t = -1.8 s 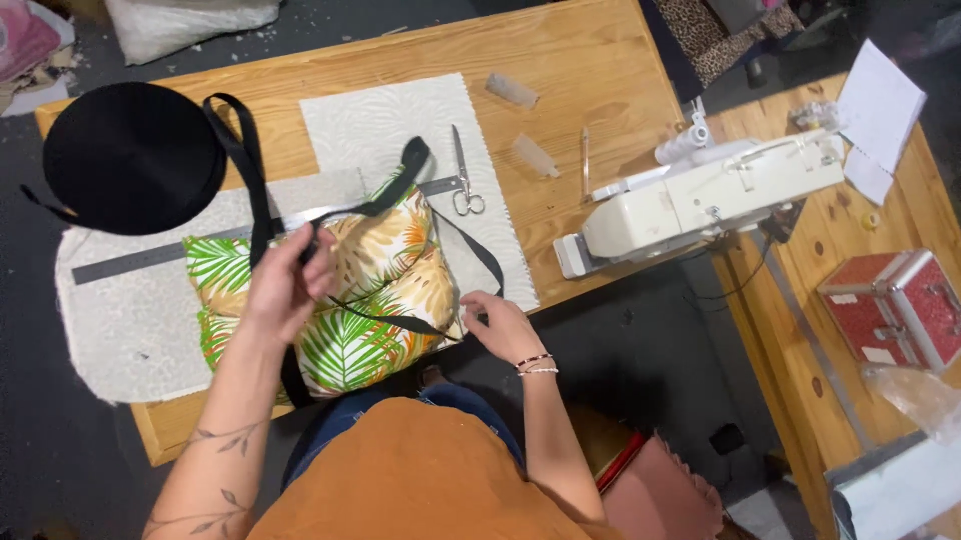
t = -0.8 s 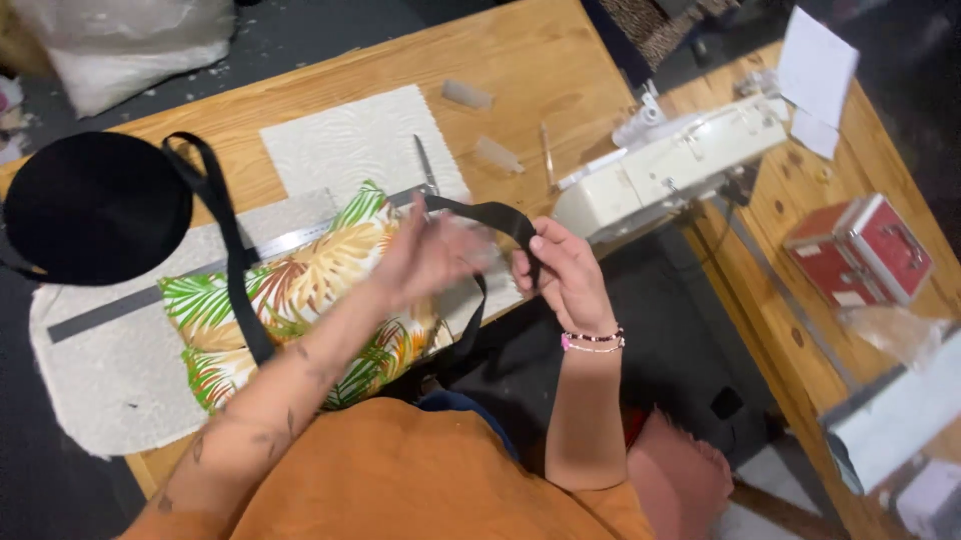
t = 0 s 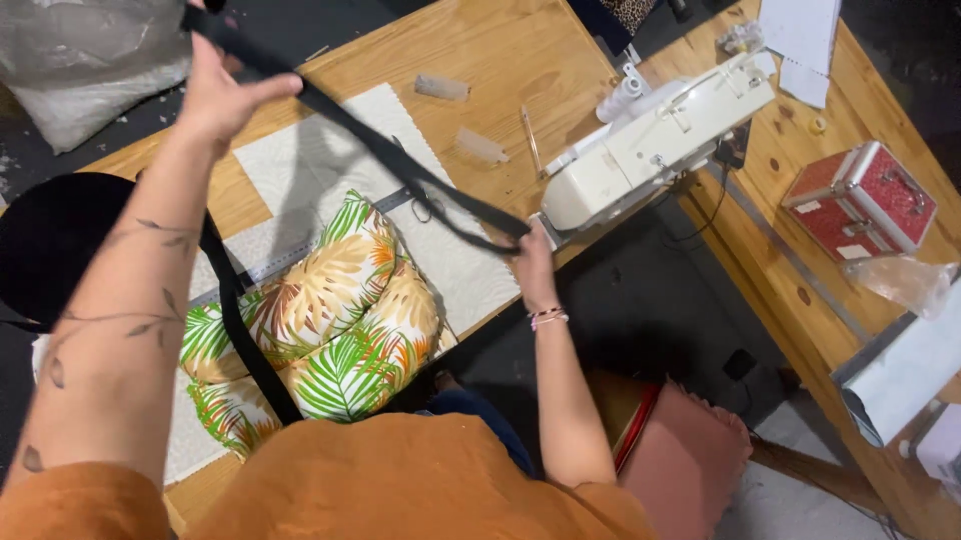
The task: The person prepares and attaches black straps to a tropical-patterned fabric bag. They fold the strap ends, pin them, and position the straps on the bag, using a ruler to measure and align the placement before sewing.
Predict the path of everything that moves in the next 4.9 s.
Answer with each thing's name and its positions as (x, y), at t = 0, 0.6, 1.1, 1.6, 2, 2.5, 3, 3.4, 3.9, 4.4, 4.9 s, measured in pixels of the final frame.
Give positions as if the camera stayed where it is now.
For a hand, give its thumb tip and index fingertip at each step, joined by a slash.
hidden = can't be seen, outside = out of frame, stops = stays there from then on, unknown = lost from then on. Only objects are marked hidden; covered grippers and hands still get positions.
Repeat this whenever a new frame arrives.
black webbing strap: (378, 145) (380, 190) (411, 188) (419, 203) (422, 222) (422, 233) (424, 245) (419, 259) (424, 261) (435, 300) (362, 347)
left hand: (299, 83)/(203, 0) (348, 192)/(339, 131) (341, 211)/(346, 210) (362, 232)/(365, 237) (365, 227)/(361, 232) (353, 238)/(343, 237) (318, 243)/(328, 244) (302, 250)/(318, 249) (304, 235)/(315, 229) (366, 387)/(380, 377) (395, 416)/(395, 390)
right hand: (518, 229)/(512, 208) (489, 280)/(502, 280) (471, 309)/(493, 294) (455, 323)/(467, 322) (465, 343)/(476, 348) (429, 371)/(440, 367) (405, 387)/(418, 381) (397, 396)/(404, 385) (395, 411)/(410, 394) (417, 413)/(415, 398) (367, 367)/(364, 351)

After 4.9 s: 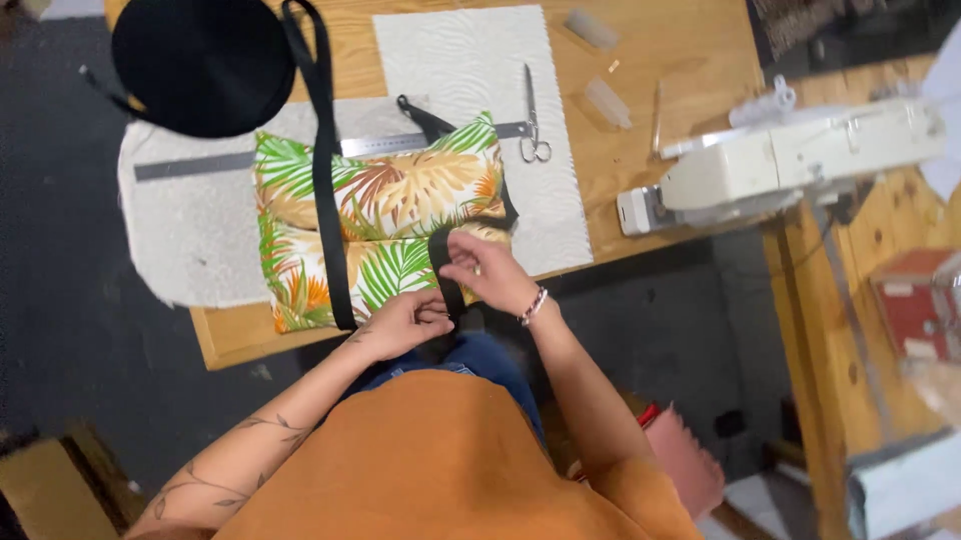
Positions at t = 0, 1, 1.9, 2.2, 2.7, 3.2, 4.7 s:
black webbing strap: (441, 252) (443, 147) (459, 175) (461, 177) (459, 188) (460, 183) (473, 200)
left hand: (447, 328)/(452, 305) (464, 325)/(458, 320) (451, 315)/(442, 309) (431, 325)/(423, 314) (428, 318)/(426, 311) (394, 323)/(407, 323) (417, 318)/(412, 308)
right hand: (442, 271)/(445, 255) outside (500, 244)/(497, 241) (498, 241)/(493, 240) (499, 240)/(491, 240) (519, 203)/(522, 203) (416, 146)/(416, 147)

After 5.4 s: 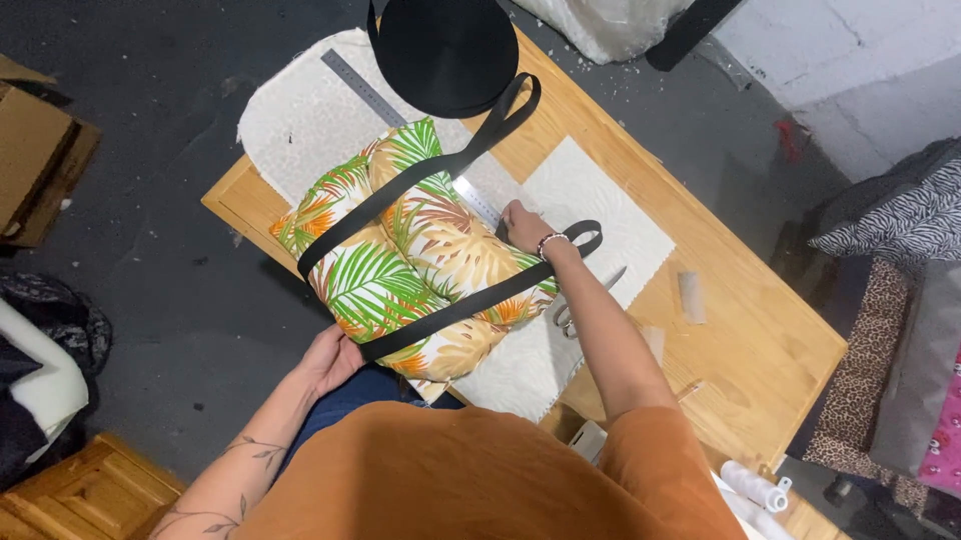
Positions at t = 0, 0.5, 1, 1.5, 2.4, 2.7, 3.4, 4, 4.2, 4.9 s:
black webbing strap: (488, 297) (486, 307) (482, 302) (482, 306) (485, 320) (487, 322) (490, 316) (502, 318) (509, 310) (506, 256)
tropical-patterned padded fabric bag: (413, 258) (413, 258) (409, 263) (409, 268) (412, 281) (410, 280) (411, 265) stops
left hand: (359, 314)/(377, 310) (368, 320)/(377, 315) (365, 318)/(385, 315) (364, 313)/(394, 314) (364, 325)/(403, 332) (363, 324)/(390, 319) (374, 324)/(390, 325) (374, 374)/(369, 349) (387, 376)/(374, 349) (371, 360)/(369, 352)
right hand: (503, 216)/(504, 220) (491, 216)/(490, 219) (476, 242)/(484, 248) (468, 246)/(471, 255) (473, 278)/(468, 261) (473, 287)/(465, 263) (488, 248)/(481, 232) (542, 263)/(549, 237) (577, 254)/(603, 246) (623, 147)/(668, 120)

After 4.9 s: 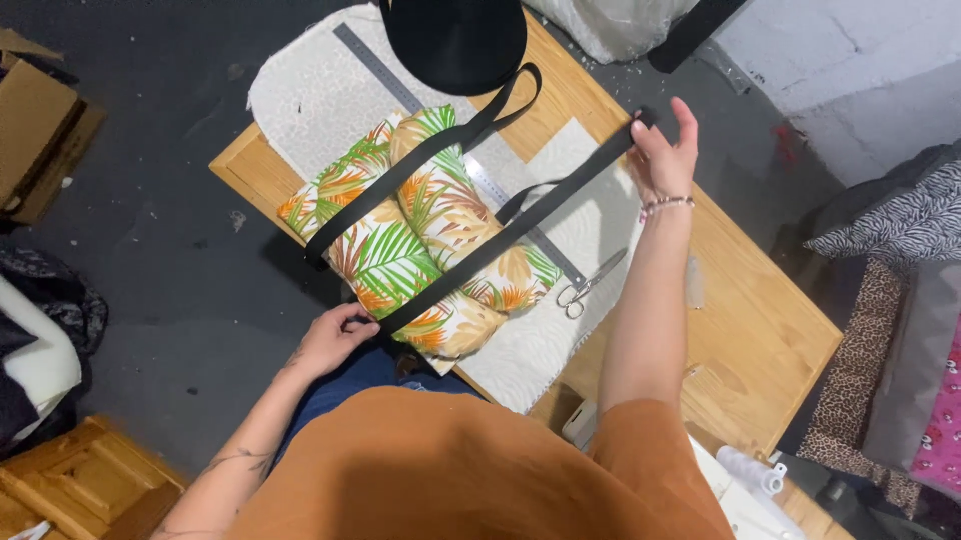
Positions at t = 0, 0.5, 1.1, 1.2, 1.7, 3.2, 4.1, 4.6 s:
black webbing strap: (510, 233) (507, 219) (495, 263) (496, 261) (498, 269) stops
black webbing strap: (417, 156) (417, 156) (420, 167) (418, 174) (421, 179) (421, 167) (443, 173) (480, 177)
left hand: (374, 331)/(371, 324) (370, 327)/(370, 319) (316, 269)/(313, 260) (308, 275)/(295, 249) (334, 268)/(317, 262) (343, 285)/(332, 270) (364, 263)/(356, 253) (373, 231)/(361, 222)
right hand: (630, 124)/(673, 101) (607, 112)/(633, 90) (588, 154)/(611, 140) (575, 135)/(589, 120) (469, 157)/(471, 161) (474, 175)/(483, 175) (489, 103)/(494, 112) (583, 49)/(599, 51)

